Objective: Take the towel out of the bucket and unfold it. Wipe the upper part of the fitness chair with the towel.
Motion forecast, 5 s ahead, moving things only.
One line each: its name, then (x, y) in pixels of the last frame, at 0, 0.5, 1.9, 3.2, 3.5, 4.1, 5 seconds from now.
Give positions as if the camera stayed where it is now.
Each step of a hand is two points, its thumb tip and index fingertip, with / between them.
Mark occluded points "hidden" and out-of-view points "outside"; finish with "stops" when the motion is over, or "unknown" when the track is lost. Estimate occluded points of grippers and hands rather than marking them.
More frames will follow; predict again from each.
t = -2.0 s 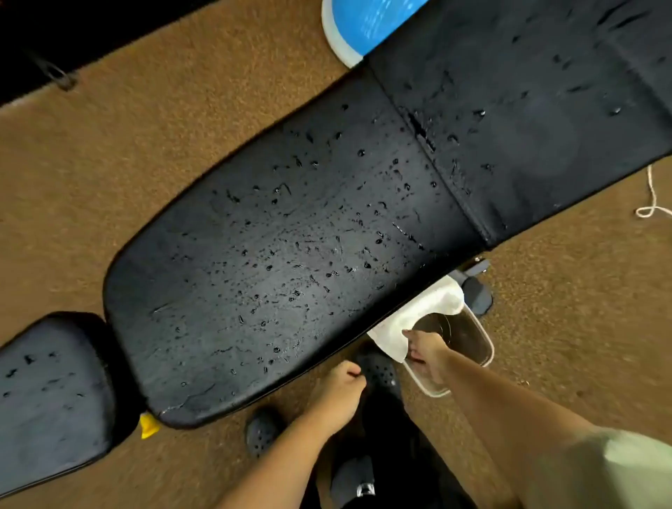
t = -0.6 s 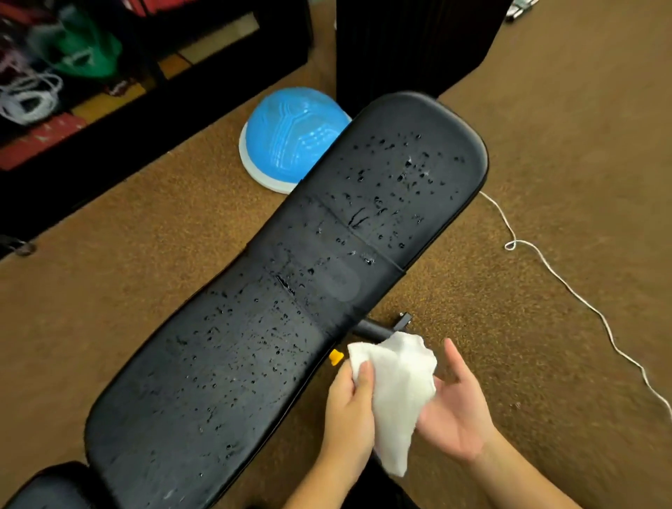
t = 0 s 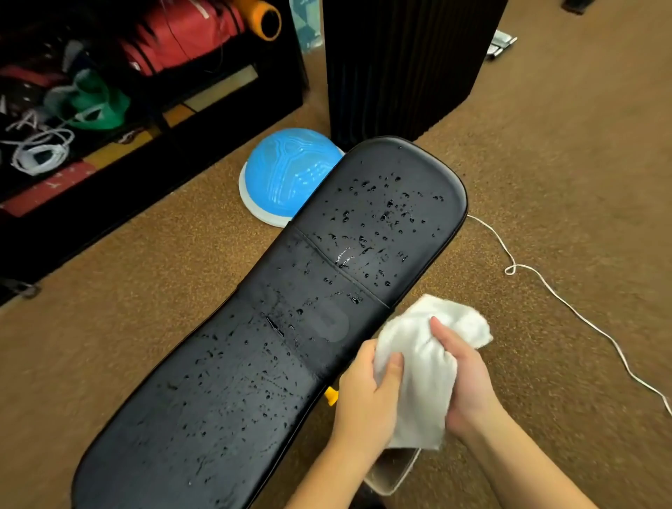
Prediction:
white towel: (425, 367) (525, 140) (403, 134) (353, 121) (460, 144) (461, 162) (408, 159)
left hand: (396, 350)/(404, 348) (353, 308)/(363, 307) (320, 172)/(322, 190) (316, 172)/(309, 194) (317, 171)/(310, 198) (315, 171)/(306, 199) (319, 168)/(315, 194)
right hand: (431, 321)/(394, 340) (481, 147)/(482, 148) (391, 137)/(401, 140) (360, 116)/(369, 137) (448, 147)/(443, 176) (430, 159)/(440, 177) (355, 175)/(352, 158)

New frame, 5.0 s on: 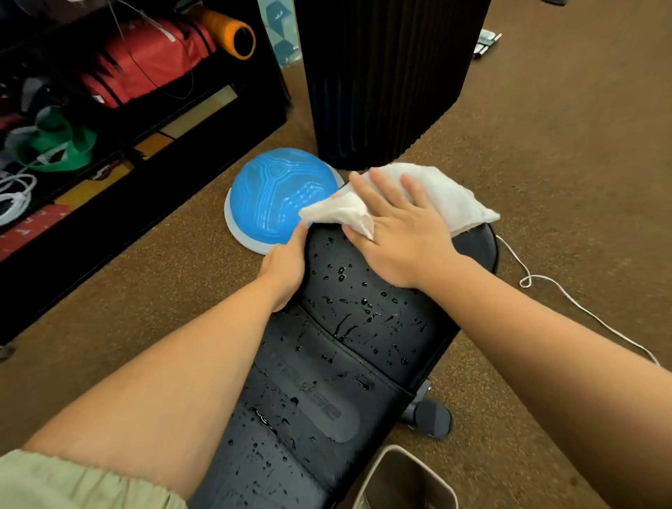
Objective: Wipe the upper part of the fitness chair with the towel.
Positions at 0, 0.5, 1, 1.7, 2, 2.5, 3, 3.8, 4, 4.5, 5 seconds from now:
white towel: (415, 197) (428, 199) (489, 209) (490, 241) (462, 289) (443, 253) (432, 248) (420, 208) (394, 224) (360, 152) (518, 234)
right hand: (350, 225)/(344, 199) (423, 199)/(440, 190) (479, 184)/(446, 216) (458, 269)/(487, 224) (438, 319)/(440, 268) (406, 263)/(409, 217) (378, 275)/(372, 228) (336, 205)/(349, 168) (336, 269)/(320, 233) (367, 155)/(372, 171) (495, 246)/(478, 234)

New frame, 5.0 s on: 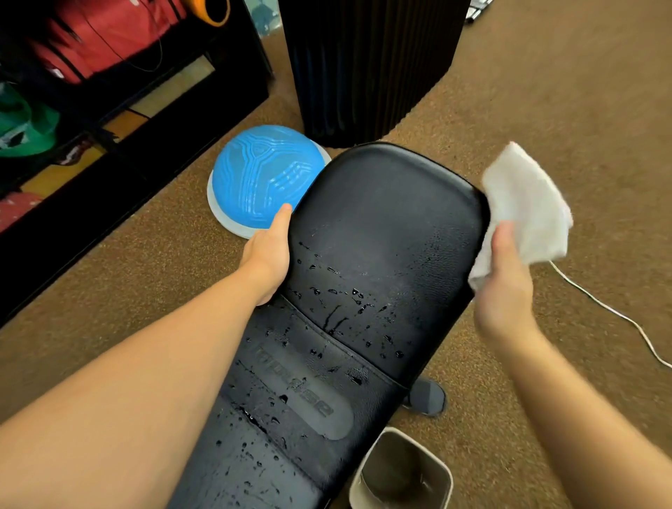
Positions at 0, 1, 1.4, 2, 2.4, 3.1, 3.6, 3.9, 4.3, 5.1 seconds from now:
white towel: (522, 213) (475, 310) (405, 203) (394, 194) (393, 214) (436, 212) (394, 238) (410, 207) (422, 275) (415, 287)
left hand: (283, 200)/(278, 223) (283, 198)/(282, 223) (277, 189)/(297, 218) (254, 196)/(304, 224) (265, 194)/(297, 229) (248, 198)/(304, 236) stops
right hand: (497, 227)/(477, 214) (436, 307)/(443, 287) (306, 216)/(302, 176) (310, 237)/(296, 206) (317, 280)/(301, 246) (367, 262)/(353, 228) (325, 307)/(304, 273) (322, 254)/(310, 225) (355, 342)/(327, 310) (338, 330)/(314, 297)

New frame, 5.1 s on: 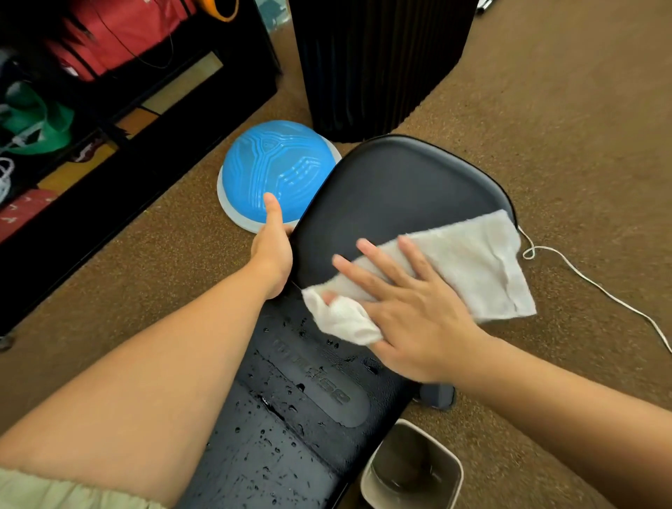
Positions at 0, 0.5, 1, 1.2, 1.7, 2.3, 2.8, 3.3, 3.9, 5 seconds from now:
white towel: (430, 278) (435, 299) (422, 334) (428, 349) (468, 222) (446, 222) (382, 241) (398, 238) (391, 163) (438, 197)
left hand: (267, 189)/(314, 231) (264, 190)/(307, 229) (265, 191)/(303, 229) (266, 189)/(310, 232) (282, 193)/(314, 233) (285, 191)/(303, 223) (290, 204)/(307, 221) (418, 209)/(354, 190) (395, 124)/(389, 154) (485, 131)/(478, 135)
right hand: (355, 320)/(330, 288) (423, 340)/(396, 287) (405, 370)/(383, 314) (426, 390)/(399, 333) (391, 213)/(404, 172) (435, 253)/(427, 207) (325, 243)/(323, 203) (437, 162)/(448, 134) (474, 153)/(470, 185) (508, 149)/(511, 132)

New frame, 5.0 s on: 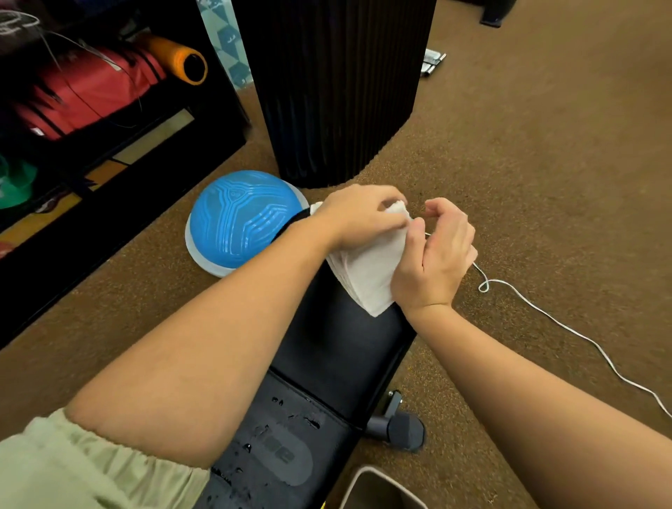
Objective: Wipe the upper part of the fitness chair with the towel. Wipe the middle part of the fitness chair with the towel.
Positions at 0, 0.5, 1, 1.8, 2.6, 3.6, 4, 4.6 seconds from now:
white towel: (368, 257) (359, 257) (403, 335) (345, 439) (367, 443) (403, 324) (351, 202) (269, 257)
left hand: (398, 204)/(396, 205) (302, 206)/(296, 197) (316, 207)/(313, 209) (306, 204)/(312, 215) (305, 205)/(312, 220) (304, 203)/(310, 221) (294, 204)/(307, 220) (197, 305)/(209, 302)
right hand: (412, 222)/(417, 206) (377, 239)/(389, 213) (420, 320)/(444, 287) (375, 385)/(368, 379) (373, 396)/(351, 400) (383, 345)/(410, 315) (347, 211)/(357, 223) (211, 316)/(240, 318)

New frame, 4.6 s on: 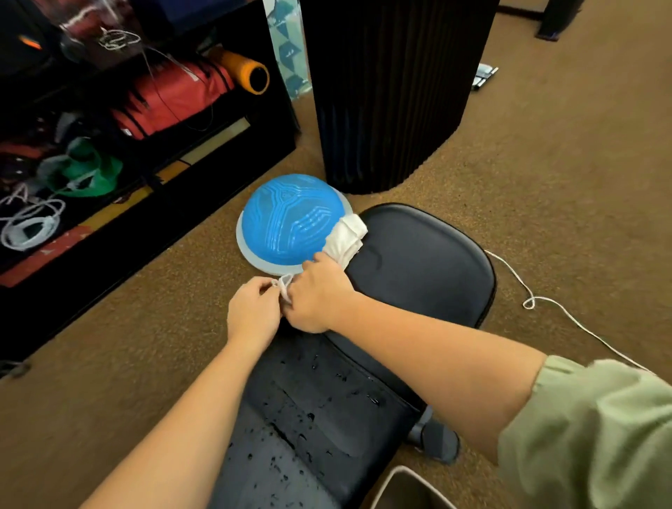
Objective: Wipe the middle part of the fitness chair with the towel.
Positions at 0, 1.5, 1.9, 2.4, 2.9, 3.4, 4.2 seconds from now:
white towel: (338, 247) (308, 284) (359, 337) (359, 348) (345, 317) (379, 350) (386, 447)
left hand: (271, 285)/(279, 285) (261, 338)/(278, 346) (261, 334)/(272, 340) (271, 347)/(288, 364) (265, 354)/(278, 351) (261, 343)/(270, 337) (250, 358)/(270, 360)
right hand: (285, 295)/(308, 300) (268, 335)/(273, 316) (320, 390)/(318, 352) (321, 395)/(319, 349) (301, 344)/(300, 307) (333, 370)/(334, 329) (369, 464)/(346, 417)

